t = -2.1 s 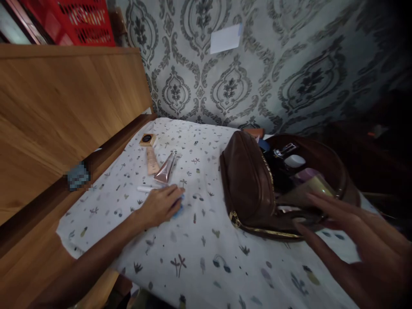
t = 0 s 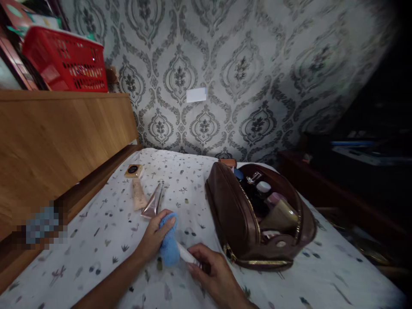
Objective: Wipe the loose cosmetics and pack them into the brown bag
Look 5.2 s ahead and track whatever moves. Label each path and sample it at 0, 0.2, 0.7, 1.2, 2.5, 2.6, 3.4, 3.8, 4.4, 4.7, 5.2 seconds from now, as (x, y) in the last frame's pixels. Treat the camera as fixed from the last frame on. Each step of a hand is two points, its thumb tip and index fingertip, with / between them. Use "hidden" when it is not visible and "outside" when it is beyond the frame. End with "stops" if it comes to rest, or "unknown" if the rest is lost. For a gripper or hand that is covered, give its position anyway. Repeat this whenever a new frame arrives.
blue cleaning cloth: (169, 242) (173, 241) (179, 246) (179, 241) (190, 255) (188, 254) (176, 236) stops
slim white cosmetic stick: (186, 254) (189, 256) (192, 269) (188, 265) (198, 238) (196, 235) (191, 247) (185, 249) stops
left hand: (175, 217)/(174, 220) (172, 214)/(175, 209) (179, 225)/(176, 233) (172, 217)/(180, 226) (192, 250)/(184, 249) (190, 248)/(182, 248) (180, 224)/(175, 216) (179, 222)/(174, 218) (178, 222)/(174, 217) stops
right hand: (184, 262)/(185, 263) (187, 256)/(186, 261) (189, 263)/(185, 262) (184, 266)/(184, 262) (193, 264)/(200, 260) (199, 255)/(201, 244) (202, 256)/(201, 249) (199, 261)/(199, 256) (200, 260)/(203, 262) (197, 263)/(197, 258) (197, 261)/(200, 261)

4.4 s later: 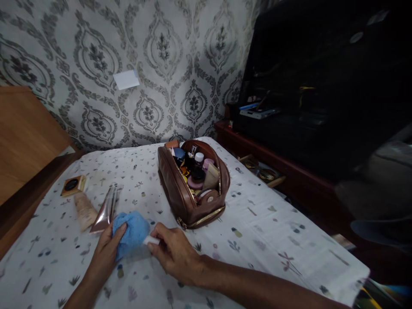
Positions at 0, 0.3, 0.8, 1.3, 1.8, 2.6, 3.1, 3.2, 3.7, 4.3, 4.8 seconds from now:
blue cleaning cloth: (130, 232) (130, 232) (131, 232) (129, 231) (153, 213) (171, 197) (170, 198) (170, 198) stops
slim white cosmetic stick: (149, 239) (150, 240) (150, 240) (153, 248) (217, 244) (258, 177) (215, 171) (208, 172) (194, 178) hidden hidden
left hand: (127, 221)/(129, 216) (127, 222)/(129, 216) (126, 223)/(127, 216) (123, 219)/(120, 208) (148, 202)/(146, 190) (162, 199)/(185, 187) (161, 202)/(184, 186) (160, 203)/(185, 186) (163, 202)/(184, 183) (162, 205)/(182, 187) (162, 205)/(182, 187)
right hand: (149, 246)/(153, 246) (151, 249)/(151, 245) (150, 247)/(153, 246) (156, 257)/(150, 249) (213, 256)/(203, 250) (242, 195)/(234, 190) (212, 184)/(206, 182) (207, 182)/(201, 180) (194, 180)/(189, 180) (193, 183)/(185, 182) (189, 182)/(184, 180)

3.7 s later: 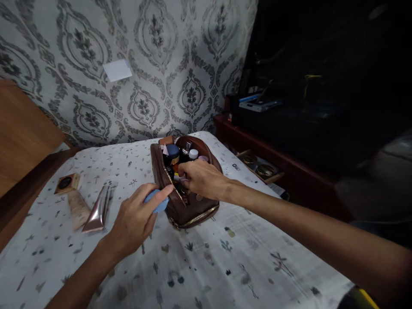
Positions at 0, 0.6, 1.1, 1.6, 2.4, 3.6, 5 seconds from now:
slim white cosmetic stick: (181, 179) hidden hidden hidden hidden (178, 188) (178, 188)
right hand: (185, 179)/(180, 178) (184, 182)/(177, 180) (181, 181)/(177, 179) (184, 186)/(176, 184) (184, 179)/(176, 178) (187, 166)/(183, 163) (187, 188)/(178, 183)

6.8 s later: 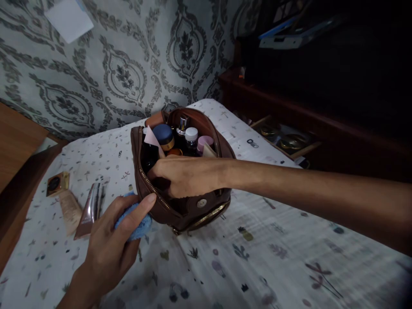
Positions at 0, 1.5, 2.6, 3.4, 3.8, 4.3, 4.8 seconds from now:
right hand: (170, 192)/(159, 194) (178, 185)/(169, 183) (169, 193)/(161, 196) (173, 210)/(170, 199) (170, 182)/(166, 189) (178, 189)/(173, 187) (177, 181)/(176, 183)

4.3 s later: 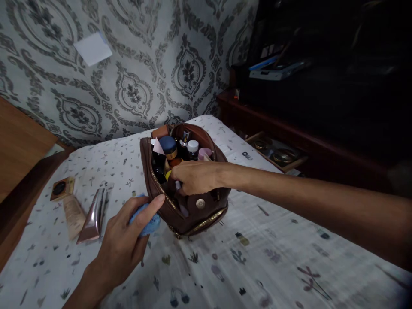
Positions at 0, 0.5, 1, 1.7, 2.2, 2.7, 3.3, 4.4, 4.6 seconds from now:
right hand: (182, 193)/(176, 192) (181, 187)/(179, 189) (182, 196)/(177, 187) (178, 189)/(172, 189) (175, 199)/(171, 201) (175, 209)/(178, 206) (172, 189)/(175, 195) (186, 190)/(181, 193) (187, 189)/(182, 193)

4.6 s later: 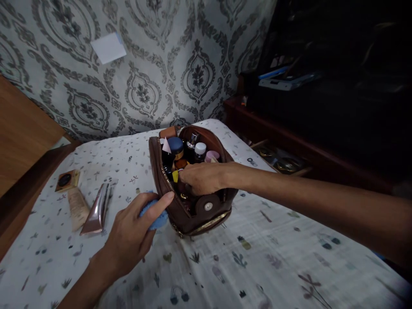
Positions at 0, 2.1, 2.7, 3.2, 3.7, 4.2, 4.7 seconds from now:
blue cleaning cloth: (155, 215) (96, 210) (113, 221) (71, 193) (75, 183) (105, 164) (140, 178)
metallic pink tube: (96, 212) hidden (94, 210) (93, 223) (93, 223) (93, 223) hidden
square gold and black compact: (67, 180) (67, 180) (67, 180) (67, 180) (68, 176) (104, 178) (148, 180)
left hand: (149, 215)/(171, 192) (90, 221)/(96, 202) (106, 225)/(109, 211) (69, 193)/(64, 186) (71, 183)/(63, 183) (107, 167)/(101, 164) (141, 182)/(134, 177)
right hand: (193, 190)/(188, 193) (149, 283)/(135, 272) (132, 245)/(130, 233) (138, 244)/(130, 241) (139, 241)/(130, 244) (139, 244)/(130, 250) (147, 228)/(146, 205)

